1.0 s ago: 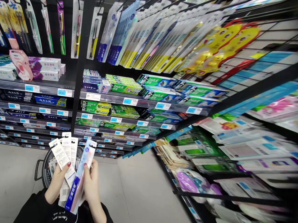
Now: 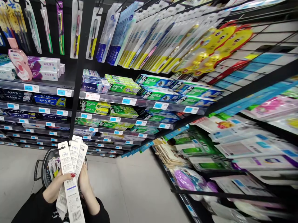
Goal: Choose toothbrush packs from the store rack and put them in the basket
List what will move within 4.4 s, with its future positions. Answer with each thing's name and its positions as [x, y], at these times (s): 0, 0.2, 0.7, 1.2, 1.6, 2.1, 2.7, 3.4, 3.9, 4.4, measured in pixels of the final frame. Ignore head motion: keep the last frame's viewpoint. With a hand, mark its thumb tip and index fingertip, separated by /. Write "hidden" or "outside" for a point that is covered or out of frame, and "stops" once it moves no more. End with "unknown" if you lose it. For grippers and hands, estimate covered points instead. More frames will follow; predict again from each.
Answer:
bunch of blue-and-white toothbrush packs: [71, 175] [69, 174] [69, 169] [65, 170] [63, 169] [67, 171] [67, 172] [68, 177] [68, 180] [73, 179]
left hand: [74, 173]/[74, 161] [73, 170]/[73, 158] [67, 161]/[68, 155] [69, 161]/[66, 152] [68, 160]/[63, 151] [69, 165]/[71, 159] [71, 167]/[70, 159] [72, 168]/[75, 160] [73, 175]/[76, 162] [74, 178]/[78, 162]
right hand: [80, 160]/[75, 160] [81, 165]/[80, 166] [73, 174]/[75, 175] unknown

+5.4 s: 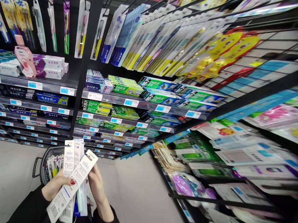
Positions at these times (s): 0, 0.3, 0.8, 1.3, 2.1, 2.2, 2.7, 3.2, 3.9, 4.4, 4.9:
bunch of blue-and-white toothbrush packs: [73, 181] [73, 180] [74, 178] [72, 175] [79, 174] [78, 174] [77, 176] [75, 174] [73, 173] [75, 177] [74, 178]
left hand: [77, 182]/[81, 160] [77, 181]/[81, 161] [76, 174]/[80, 161] [76, 174]/[81, 165] [80, 179]/[86, 165] [81, 180]/[86, 165] [77, 175]/[82, 163] [74, 172]/[79, 161] [68, 168]/[73, 160] [70, 171]/[75, 162] [73, 176]/[78, 166]

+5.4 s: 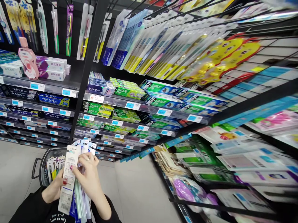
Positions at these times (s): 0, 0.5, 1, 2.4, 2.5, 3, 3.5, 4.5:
bunch of blue-and-white toothbrush packs: [76, 180] [73, 160] [75, 167] [77, 167] [77, 168] [76, 168] [83, 168] [82, 168]
left hand: [66, 176]/[75, 167] [73, 160]/[72, 151] [72, 167]/[72, 158] [77, 167]/[74, 155] [78, 167]/[75, 155] [74, 164]/[72, 157] [63, 156]/[64, 150] [65, 154]/[53, 144]
right hand: [73, 165]/[75, 168] [112, 185]/[108, 180] [93, 154]/[99, 144] [81, 156]/[81, 151] [81, 156]/[80, 151] [77, 162]/[79, 154] [88, 159]/[90, 153] [89, 157]/[90, 151]

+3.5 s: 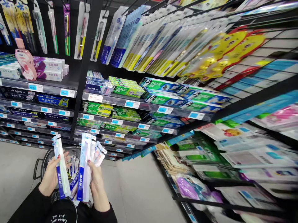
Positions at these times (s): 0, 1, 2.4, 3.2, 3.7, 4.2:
bunch of blue-and-white toothbrush packs: [83, 168] [82, 168] [73, 170] [62, 166] [61, 172] [78, 182]
left hand: [62, 157]/[63, 150] [65, 155]/[53, 145] [77, 171]/[75, 161] [65, 160]/[59, 147] [61, 166]/[61, 162] [80, 167]/[85, 171]
right hand: [88, 159]/[90, 153] [89, 158]/[90, 151] [79, 152]/[78, 150] [67, 149]/[72, 146] [61, 165]/[65, 162] [77, 173]/[79, 175]

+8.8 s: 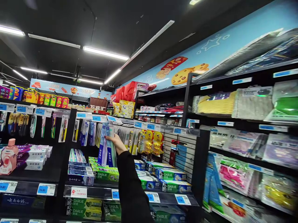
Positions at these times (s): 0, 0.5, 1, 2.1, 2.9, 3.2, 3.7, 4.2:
bunch of light blue toothbrush packs: [107, 146] [106, 147] [108, 160] outside hidden hidden hidden hidden
right hand: [105, 137]/[105, 133] [105, 134]/[104, 134] [107, 149]/[106, 146] outside outside outside outside unknown

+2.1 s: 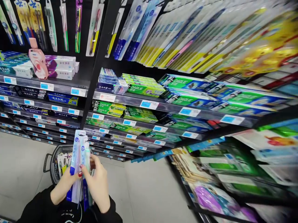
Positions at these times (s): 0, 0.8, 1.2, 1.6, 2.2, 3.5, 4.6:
bunch of light blue toothbrush packs: [79, 167] [68, 171] [65, 171] [71, 177] [74, 171] [77, 169] [79, 180]
left hand: [83, 170]/[86, 164] [69, 184]/[75, 170] [66, 182]/[76, 175] [65, 192]/[77, 183] [73, 182]/[77, 166] [74, 177]/[79, 172] [85, 192]/[85, 182]
right hand: [83, 163]/[86, 154] [94, 160]/[93, 153] [91, 161]/[92, 161] [85, 162]/[85, 160] [76, 175]/[80, 170] [90, 167]/[88, 164] [82, 173]/[83, 172]

